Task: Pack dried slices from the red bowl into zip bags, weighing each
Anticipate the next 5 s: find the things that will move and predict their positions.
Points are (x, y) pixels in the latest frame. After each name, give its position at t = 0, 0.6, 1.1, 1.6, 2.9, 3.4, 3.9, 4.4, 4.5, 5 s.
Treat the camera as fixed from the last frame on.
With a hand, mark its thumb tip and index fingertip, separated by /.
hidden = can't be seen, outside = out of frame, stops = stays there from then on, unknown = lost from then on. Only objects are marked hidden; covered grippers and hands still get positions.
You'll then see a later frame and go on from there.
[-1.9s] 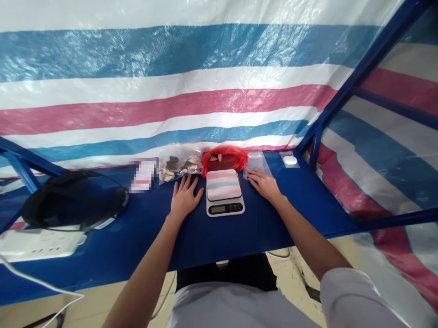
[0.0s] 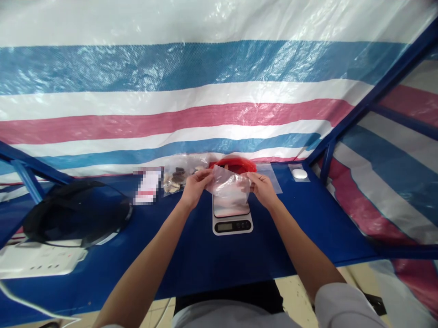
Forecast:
clear zip bag: (229, 184) (225, 185) (214, 191) (216, 192) (220, 193) (221, 191) (221, 191) (221, 193) (220, 192) (211, 182)
left hand: (216, 176)/(215, 172) (211, 178)/(206, 171) (217, 176)/(215, 171) (215, 174)/(213, 176) (216, 182)/(216, 181) (234, 196)/(217, 166) (230, 190)/(222, 170) (229, 192)/(221, 171) (228, 193)/(220, 171) (220, 179)/(213, 166)
right hand: (247, 172)/(241, 175) (232, 175)/(230, 174) (231, 167)/(228, 167) (225, 178)/(225, 182) (230, 179)/(230, 184) (224, 180)/(223, 182) (226, 178)/(223, 178) (221, 184)/(218, 187) (221, 183)/(217, 184) (233, 168)/(230, 168)

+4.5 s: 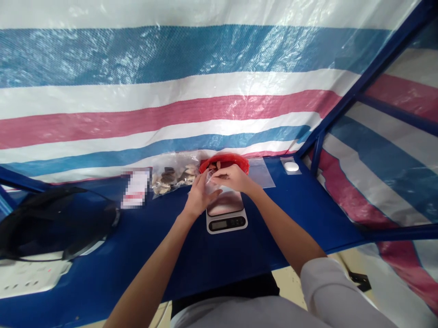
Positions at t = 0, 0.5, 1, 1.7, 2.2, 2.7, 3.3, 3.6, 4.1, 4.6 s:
clear zip bag: (212, 190) (202, 180) (202, 175) (199, 177) (200, 178) (209, 182) (206, 186) (205, 186) (200, 181) (199, 181)
pinch of dried slices: (218, 165) (218, 165) (220, 165) (219, 167) (222, 167) (221, 171) (215, 180) (215, 178) hidden hidden
left hand: (220, 190)/(211, 168) (212, 176)/(203, 164) (209, 174)/(203, 162) (206, 175)/(201, 163) (209, 176)/(204, 165) (220, 181)/(216, 165) (217, 188)/(215, 169) (215, 187)/(212, 168) (207, 181)/(202, 167) (206, 180)/(201, 168)
right hand: (212, 181)/(208, 182) (224, 165)/(221, 165) (216, 164)/(218, 165) (219, 168)/(217, 167) (220, 167)/(216, 166) (219, 172)/(213, 175) (211, 180)/(206, 187) (209, 181)/(203, 184) (222, 171)/(217, 170) (210, 166)/(210, 165)

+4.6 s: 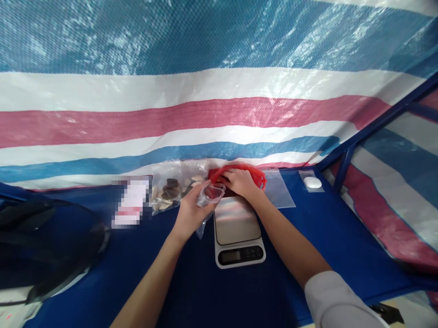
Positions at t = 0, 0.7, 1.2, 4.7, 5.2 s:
clear zip bag: (209, 200) (211, 199) (210, 198) (214, 200) (220, 210)
pinch of dried slices: hidden hidden (229, 180) (238, 181) (241, 209)
left hand: (218, 199)/(213, 182) (219, 199)/(214, 182) (218, 199)/(214, 182) (221, 203)/(216, 182) (231, 212)/(227, 186)
right hand: (220, 178)/(220, 175) (227, 180)/(222, 174) (224, 180)/(221, 178) (228, 182)/(225, 182) (229, 206)/(231, 214)

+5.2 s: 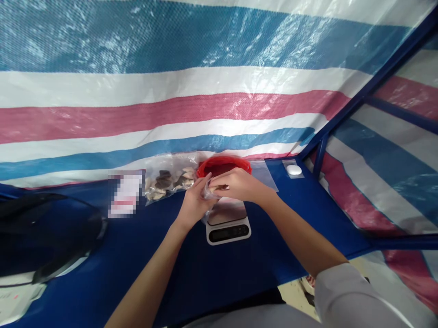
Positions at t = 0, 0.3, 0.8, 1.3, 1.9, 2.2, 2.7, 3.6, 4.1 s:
clear zip bag: (209, 198) (210, 200) (224, 199) (227, 200) stops
left hand: (218, 197)/(214, 174) (219, 199)/(213, 175) (230, 204)/(223, 179) (222, 212)/(222, 194) (201, 208)/(200, 195) (198, 212)/(198, 199) stops
right hand: (215, 189)/(217, 197) (212, 193)/(210, 198) (230, 198)/(226, 198) (246, 196)/(244, 196) (256, 194)/(251, 191) (258, 197)/(254, 190) (254, 200)/(252, 188) stops

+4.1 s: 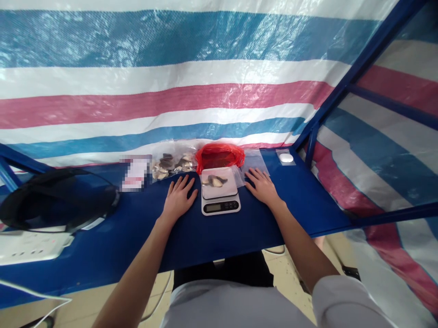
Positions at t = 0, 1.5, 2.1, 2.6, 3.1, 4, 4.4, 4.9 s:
left hand: (195, 190)/(194, 179) (221, 171)/(223, 166) (217, 159)/(215, 161) (216, 159)/(216, 164) (211, 164)/(210, 167) (207, 168)/(205, 170) (208, 168)/(206, 169) (211, 170)/(209, 171)
right hand: (246, 183)/(245, 173) (233, 170)/(229, 167) (232, 162)/(230, 157) (230, 158)/(228, 159) (229, 160)/(228, 163) (226, 164)/(226, 167) stops

